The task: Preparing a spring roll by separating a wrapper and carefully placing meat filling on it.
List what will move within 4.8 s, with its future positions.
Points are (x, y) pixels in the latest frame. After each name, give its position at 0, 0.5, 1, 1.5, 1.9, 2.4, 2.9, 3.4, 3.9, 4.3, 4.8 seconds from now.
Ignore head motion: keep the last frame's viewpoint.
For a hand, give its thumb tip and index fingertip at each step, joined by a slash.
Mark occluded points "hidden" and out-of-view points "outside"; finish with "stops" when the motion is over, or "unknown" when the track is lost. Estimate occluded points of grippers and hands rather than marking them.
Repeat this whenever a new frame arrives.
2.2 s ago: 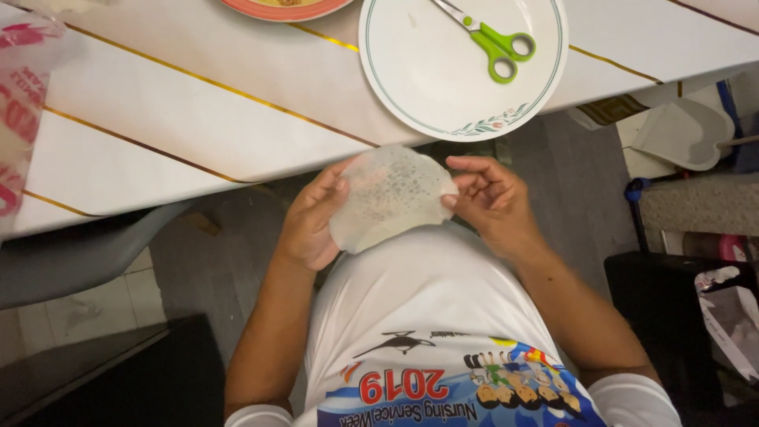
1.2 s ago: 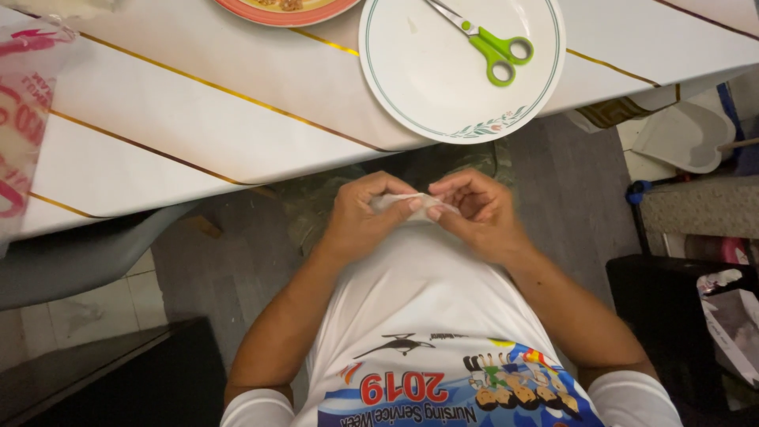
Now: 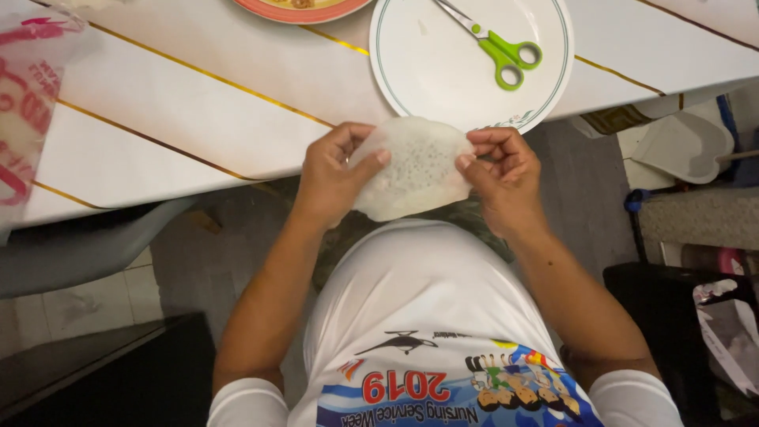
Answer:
thin translucent spring roll wrapper: (413, 168) (414, 144) (421, 115) (435, 95) (468, 66) (467, 55) stops
green-handled scissors: (490, 42) (490, 42) (490, 42) (497, 43) (529, 36) (618, 19) (609, 7) (615, 21) stops
left hand: (386, 152)/(381, 133) (385, 113)/(385, 97) (395, 77)/(399, 69) (426, 41)/(433, 38) (460, 15)/(467, 8) outside outside outside outside outside (399, 24)/(415, 7)
right hand: (464, 158)/(476, 138) (465, 150)/(477, 126) (487, 96)/(489, 80) (499, 52)/(508, 30) (538, 44)/(548, 25) (625, 16)/(640, 2) (584, 1)/outside outside outside outside outside

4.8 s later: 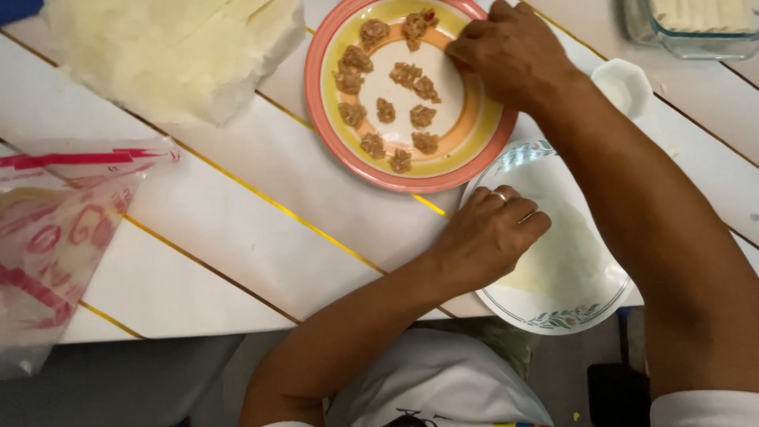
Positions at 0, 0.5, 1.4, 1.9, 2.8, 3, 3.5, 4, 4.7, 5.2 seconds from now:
lump of brown meat filling: (459, 57) (487, 87) (539, 278) stops
left hand: (506, 229)/(530, 227) (522, 228)/(534, 227) (540, 216)/(551, 209) (538, 283)/(556, 263) (540, 286)/(540, 279) (541, 290)/(541, 283) (538, 285)/(545, 266) (528, 231)/(546, 222) (542, 262)/(538, 261) (524, 257)/(531, 258)
right hand: (470, 62)/(469, 63) (500, 94)/(486, 87) (554, 285)/(555, 274) (560, 294)/(559, 279) (568, 298)/(569, 286) (569, 295)/(568, 286) (604, 302)/(608, 265) (638, 290)/(639, 277) (560, 223)/(564, 210) (442, 166)/(446, 141)

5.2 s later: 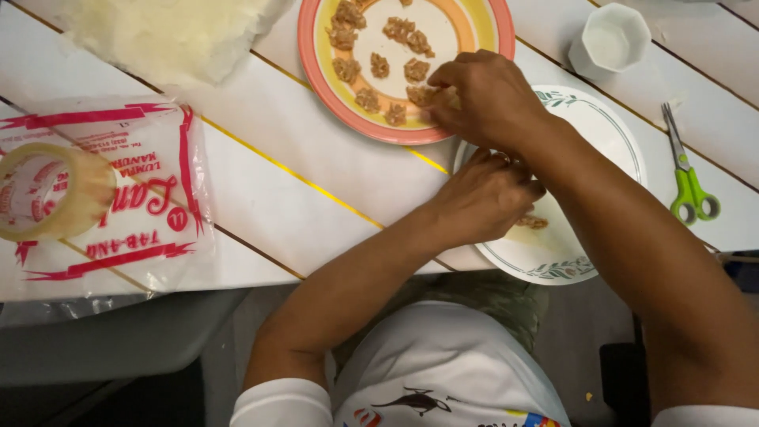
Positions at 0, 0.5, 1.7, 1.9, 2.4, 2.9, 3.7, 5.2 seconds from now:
lump of brown meat filling: (420, 96) (415, 99) (522, 88) (571, 147) (583, 203) (551, 192) (543, 186) (542, 192)
left hand: (515, 197)/(521, 198) (519, 199)/(504, 201) (516, 186)/(515, 183) (507, 176)/(528, 173) (526, 178)/(547, 160) (537, 211)/(559, 183) (542, 192)/(551, 181) (543, 189)/(548, 183)
right hand: (431, 109)/(434, 85) (416, 99)/(420, 95) (532, 83)/(532, 95) (581, 151)/(574, 146) (589, 211)/(587, 195) (550, 202)/(548, 188) (552, 191)/(553, 181) (543, 201)/(546, 191)

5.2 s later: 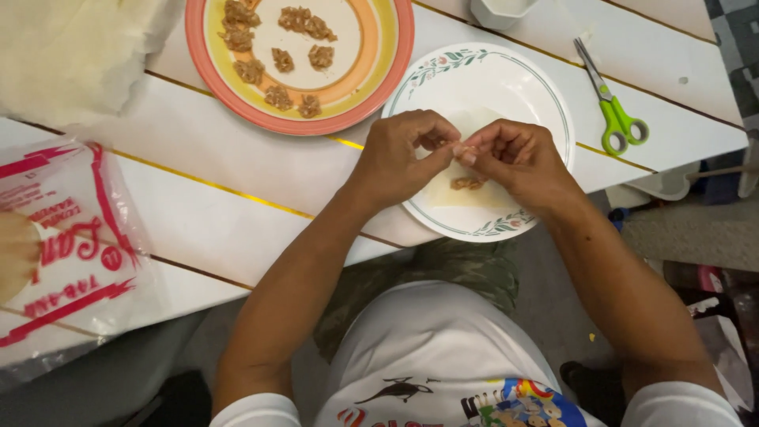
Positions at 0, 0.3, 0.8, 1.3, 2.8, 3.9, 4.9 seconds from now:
lump of brown meat filling: (467, 184) (467, 184) (467, 184) (467, 184) (497, 188) (486, 188) (478, 189)
lump of brown meat filling: (458, 151) (461, 148) (415, 90) (356, 82) (353, 94) stops
left hand: (454, 148)/(456, 141) (442, 140)/(447, 129) (354, 66)/(353, 56) (325, 66)/(330, 54) (494, 189)/(516, 171) (470, 195)/(480, 182) (462, 195)/(471, 178)
right hand: (461, 160)/(463, 149) (464, 156)/(466, 146) (416, 92)/(428, 99) (359, 84)/(374, 93) (518, 195)/(519, 188) (508, 196)/(509, 189) (502, 201)/(500, 174)

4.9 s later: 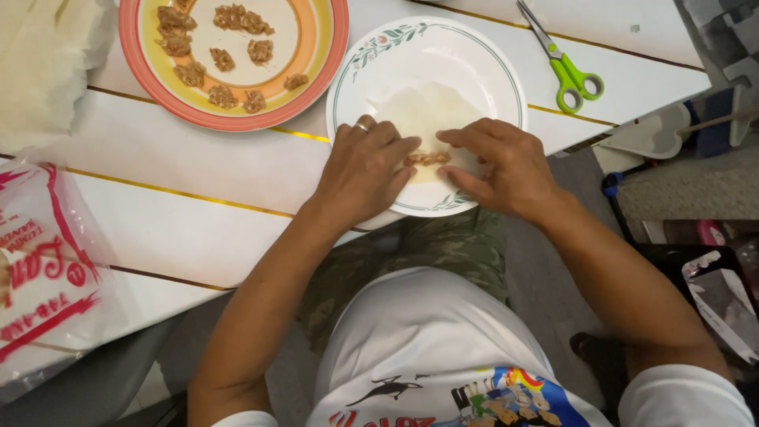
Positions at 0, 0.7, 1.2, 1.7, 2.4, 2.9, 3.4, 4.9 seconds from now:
left hand: (409, 166)/(416, 148) (408, 163)/(411, 156) (393, 162)/(402, 139) (400, 163)/(404, 155) (360, 150)/(368, 137) (343, 171)/(344, 164) (264, 91)/(260, 89) (280, 69)/(275, 63)
right hand: (446, 166)/(441, 139) (429, 161)/(425, 152) (487, 132)/(480, 114) (443, 159)/(441, 148) (457, 137)/(453, 119) (341, 82)/(341, 67) (292, 74)/(306, 84) (323, 44)/(329, 49)

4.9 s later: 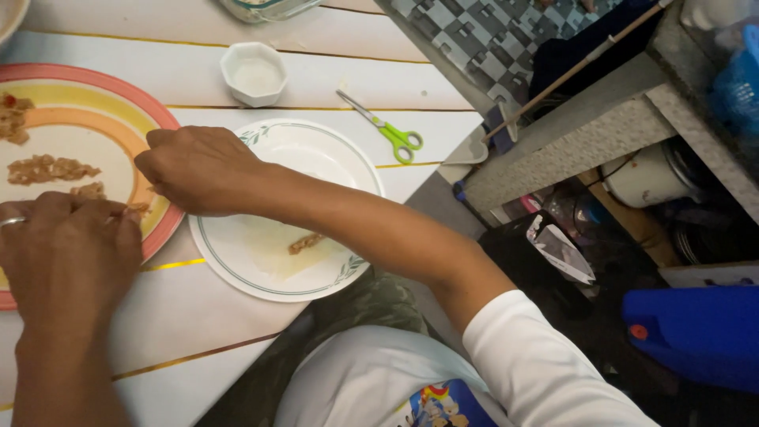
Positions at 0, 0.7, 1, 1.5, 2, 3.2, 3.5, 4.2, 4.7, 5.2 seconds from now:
left hand: (124, 210)/(116, 206) (121, 221)/(122, 219) (128, 219)/(123, 201) (125, 220)/(132, 200) (174, 222)/(176, 210) (306, 243)/(288, 244) (303, 261)/(289, 240) (293, 250)/(288, 245) (281, 253)/(280, 237) (278, 252)/(276, 243)
right hand: (171, 177)/(179, 180) (313, 197)/(317, 195) (333, 215)/(333, 213) (331, 224)/(333, 221) (337, 234)/(335, 231) (310, 244)/(313, 237) (318, 251)/(311, 230) (330, 244)/(311, 216) (336, 229)/(329, 226) (330, 233)/(322, 227)

